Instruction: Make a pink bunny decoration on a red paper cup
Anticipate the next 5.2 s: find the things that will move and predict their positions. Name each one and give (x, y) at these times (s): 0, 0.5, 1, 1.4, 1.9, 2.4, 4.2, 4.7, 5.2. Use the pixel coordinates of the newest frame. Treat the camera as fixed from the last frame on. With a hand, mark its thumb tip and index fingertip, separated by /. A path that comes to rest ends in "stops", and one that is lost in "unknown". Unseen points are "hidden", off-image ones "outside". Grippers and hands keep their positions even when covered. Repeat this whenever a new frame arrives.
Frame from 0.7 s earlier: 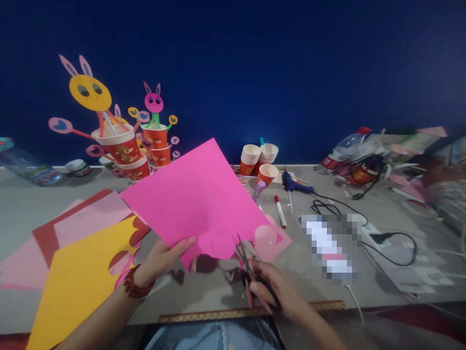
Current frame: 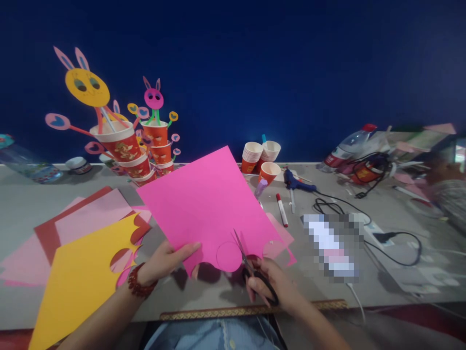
bright pink paper sheet: (210, 206) (210, 206) (211, 207) (212, 209) (214, 210) (216, 211) (222, 210) (223, 210) (231, 203)
left hand: (201, 242)/(196, 272) (201, 243)/(196, 271) (199, 243)/(192, 261) (198, 242)/(194, 271) (198, 241)/(192, 272) (198, 239)/(191, 269) (197, 234)/(199, 231) (198, 233)/(202, 229) (203, 225)/(200, 237)
right hand: (246, 278)/(252, 280) (247, 278)/(254, 279) (244, 278)/(258, 272) (242, 281)/(257, 274) (242, 284)/(256, 275) (242, 284)/(253, 275) (242, 281)/(256, 281) (242, 278)/(257, 283) (237, 273)/(246, 272)

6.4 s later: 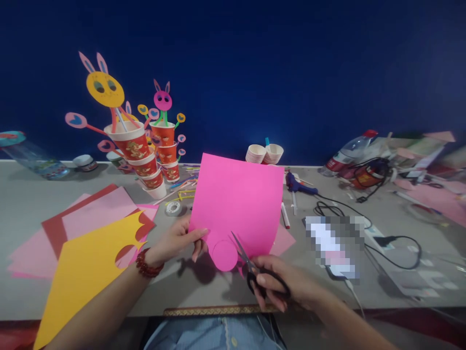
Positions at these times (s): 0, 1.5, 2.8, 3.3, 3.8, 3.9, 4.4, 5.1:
left hand: (208, 229)/(206, 233) (210, 230)/(206, 242) (213, 228)/(211, 236) (212, 229)/(208, 237) (214, 229)/(207, 238) (214, 229)/(207, 237) (213, 230)/(209, 231) (216, 227)/(214, 226)
right hand: (252, 274)/(256, 282) (245, 280)/(262, 272) (246, 281)/(262, 270) (248, 284)/(262, 271) stops

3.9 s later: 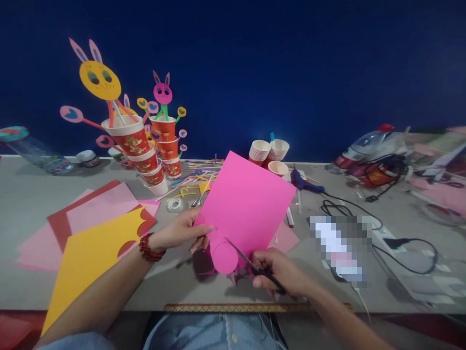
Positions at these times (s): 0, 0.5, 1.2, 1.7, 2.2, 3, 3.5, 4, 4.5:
bright pink paper sheet: (245, 208) (246, 209) (247, 211) (250, 214) (250, 214) (252, 215) (253, 217) (251, 221) (243, 224)
left hand: (214, 228)/(208, 235) (214, 229)/(210, 229) (217, 226)/(215, 224) (219, 226)/(221, 220) (219, 228)/(220, 224) (220, 227)/(221, 224) (223, 228)/(224, 223) (224, 228)/(223, 225) (217, 216)/(223, 209)
right hand: (251, 286)/(265, 272) (250, 288)/(266, 273) (250, 287)/(265, 271) (248, 289)/(262, 277) (250, 287)/(262, 280) (249, 290)/(262, 278) (249, 291)/(263, 277) (249, 292)/(265, 278) (244, 279)/(262, 270)

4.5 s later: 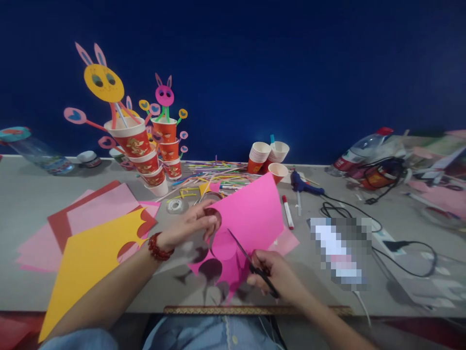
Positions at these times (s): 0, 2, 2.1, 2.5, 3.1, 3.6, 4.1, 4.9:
bright pink paper sheet: (244, 226) (245, 248) (244, 247) (244, 247) (242, 244) stops
black-handled scissors: (250, 261) (234, 256) stops
left hand: (218, 218)/(224, 211) (219, 245)/(222, 236) (217, 237)/(217, 239) (218, 238)/(219, 238) (217, 231)/(222, 234) stops
right hand: (244, 280)/(262, 272) (226, 259)/(234, 268) (225, 259)/(233, 267) (228, 262)/(239, 269) stops

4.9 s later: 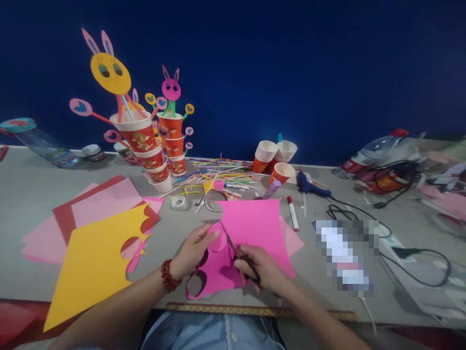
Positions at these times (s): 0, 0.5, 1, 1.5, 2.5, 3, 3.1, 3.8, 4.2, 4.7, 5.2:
bright pink paper sheet: (246, 243) (246, 243) (244, 249) (241, 250) (239, 250) (239, 253) (238, 254) (237, 255) (236, 255) (236, 254) (235, 260)
left hand: (220, 230)/(227, 230) (221, 231)/(228, 232) (223, 232)/(225, 239) (221, 232)/(225, 239) (221, 232)/(222, 239) (221, 232)/(219, 245) stops
right hand: (232, 261)/(242, 267) (230, 264)/(243, 267) (233, 263)/(246, 265) (233, 259)/(246, 261) (231, 260)/(247, 261) (231, 258)/(244, 260) (230, 257)/(245, 258) (232, 256)/(246, 258) (231, 256)/(250, 255) stops

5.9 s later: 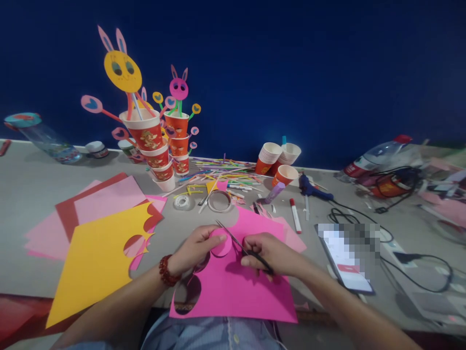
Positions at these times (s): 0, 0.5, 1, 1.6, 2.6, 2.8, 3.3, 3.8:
bright pink paper sheet: (238, 266) (237, 269) (236, 271) (235, 274) stops

